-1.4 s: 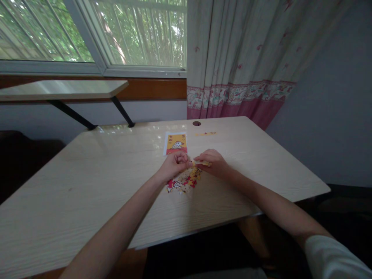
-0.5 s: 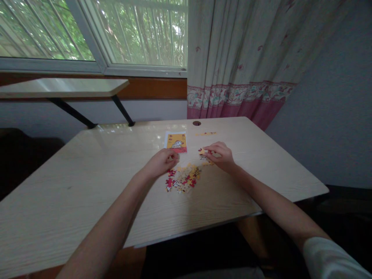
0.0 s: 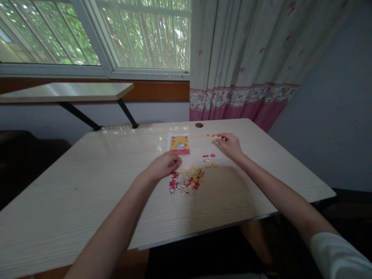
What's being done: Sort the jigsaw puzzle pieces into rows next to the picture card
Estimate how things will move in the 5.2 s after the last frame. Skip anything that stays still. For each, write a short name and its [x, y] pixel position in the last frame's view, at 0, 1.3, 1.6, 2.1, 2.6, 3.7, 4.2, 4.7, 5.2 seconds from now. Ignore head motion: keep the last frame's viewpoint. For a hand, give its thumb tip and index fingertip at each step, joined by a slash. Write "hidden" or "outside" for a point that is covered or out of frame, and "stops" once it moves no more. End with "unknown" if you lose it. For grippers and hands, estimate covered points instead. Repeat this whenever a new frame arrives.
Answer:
yellow puzzle piece with red mark: [214, 139] [222, 134] stops
plain yellow puzzle piece: hidden hidden hidden hidden hidden hidden [183, 168] [193, 162] [199, 158]
left hand: [178, 164]/[180, 166] [178, 165]/[179, 168] [180, 169]/[181, 170] [181, 173]/[184, 170] [181, 173]/[182, 170] [180, 174]/[184, 171] [181, 174]/[183, 171] [193, 163]/[189, 162] [191, 161]/[191, 159]
right hand: [217, 140]/[217, 137] [224, 136]/[224, 134] [224, 135]/[225, 134] [217, 139]/[215, 136] [200, 164]/[197, 159] [197, 167]/[194, 165] [198, 166]/[195, 164] [195, 165]/[197, 161] [202, 161]/[201, 156]

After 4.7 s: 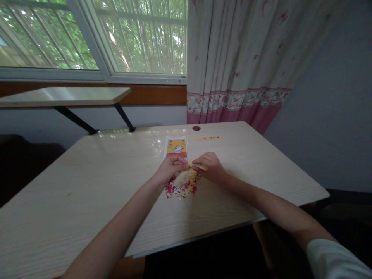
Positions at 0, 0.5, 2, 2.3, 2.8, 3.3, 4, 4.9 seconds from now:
plain yellow puzzle piece: [190, 165] [196, 161] [216, 167] stops
red puzzle piece: hidden hidden [170, 176] [170, 176] [170, 176] [167, 166] [192, 164] [205, 150]
left hand: [190, 166]/[186, 165] [187, 164]/[188, 162] [164, 176]/[170, 175] [164, 177]/[173, 173] [167, 177]/[171, 176] [168, 170]/[166, 168] [192, 164]/[190, 152] [170, 165]/[170, 169]
right hand: [192, 169]/[193, 165] [199, 164]/[198, 159] [220, 169]/[218, 166] [221, 169]/[219, 166] [220, 169]/[218, 166] [219, 166]/[218, 163] [196, 166]/[194, 161] [208, 153]/[207, 150]

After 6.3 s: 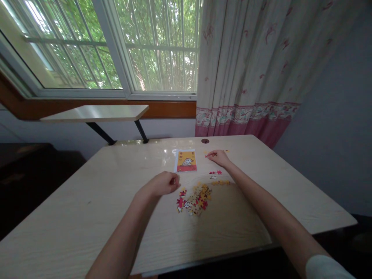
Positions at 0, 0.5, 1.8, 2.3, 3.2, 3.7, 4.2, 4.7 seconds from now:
red and white puzzle piece: [184, 192] [184, 192] [184, 192] [185, 193] [201, 182] [204, 185] [224, 163] [226, 169]
left hand: [179, 186]/[176, 188] [179, 186]/[176, 188] [180, 194]/[178, 193] [179, 197]/[182, 195] [200, 183]/[200, 174] [201, 185]/[200, 173] [179, 178]/[181, 180] [179, 178]/[178, 183]
right hand: [209, 158]/[208, 156] [209, 158]/[208, 156] [215, 172]/[214, 172] [212, 181]/[211, 181] [207, 189]/[204, 181] [207, 187]/[206, 181] [225, 167]/[225, 162] [226, 171]/[226, 167]

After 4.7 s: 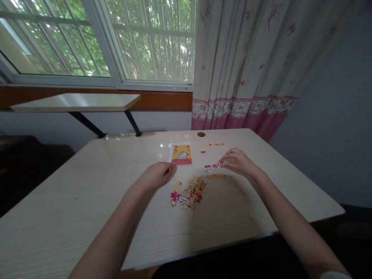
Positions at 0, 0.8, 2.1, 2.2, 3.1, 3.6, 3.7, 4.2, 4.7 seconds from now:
yellow puzzle piece with red mark: [178, 183] [178, 183] [190, 172] [193, 170] [221, 154] [219, 155] [220, 154] [227, 143] [227, 144]
left hand: [173, 171]/[172, 177] [173, 177]/[172, 180] [186, 175]/[189, 172] unknown
right hand: [222, 165]/[221, 160] [223, 167]/[222, 164] [203, 179]/[202, 179] [203, 179]/[200, 176] [221, 157]/[219, 151] [220, 157]/[219, 151] [220, 157]/[219, 151] [229, 143]/[228, 141] [230, 146]/[230, 143]

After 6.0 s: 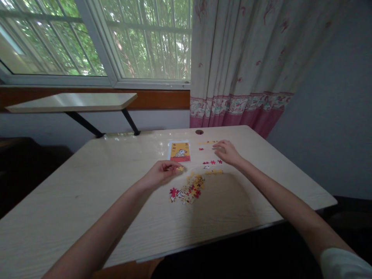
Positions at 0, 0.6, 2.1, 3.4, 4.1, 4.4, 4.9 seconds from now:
plain yellow puzzle piece: [183, 180] [194, 175] [217, 153] [229, 170] stops
right hand: [217, 151]/[214, 147] [198, 179]/[197, 174] [221, 155]/[219, 151] [233, 173]/[231, 170] [231, 170]/[228, 169] [228, 168]/[227, 168] [225, 166]/[223, 167]

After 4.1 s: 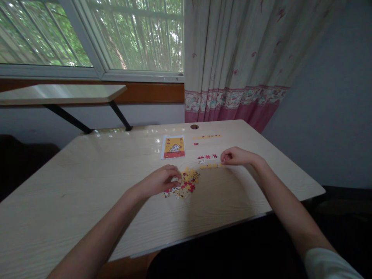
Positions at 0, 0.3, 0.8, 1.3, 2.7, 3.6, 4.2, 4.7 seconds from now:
red and white puzzle piece: hidden hidden hidden hidden [201, 159] [222, 153] stops
left hand: [180, 184]/[182, 182] [180, 183]/[180, 185] [177, 178]/[177, 175] [182, 179]/[184, 175] [180, 172]/[182, 169] [169, 167]/[169, 168] [169, 167]/[168, 168] [175, 174]/[176, 175]
right hand: [225, 164]/[223, 163] [223, 162]/[221, 162] [219, 160]/[218, 161] [199, 174]/[195, 174] [203, 162]/[203, 157] [223, 155]/[222, 152] [223, 157]/[221, 154] [222, 156]/[221, 155]

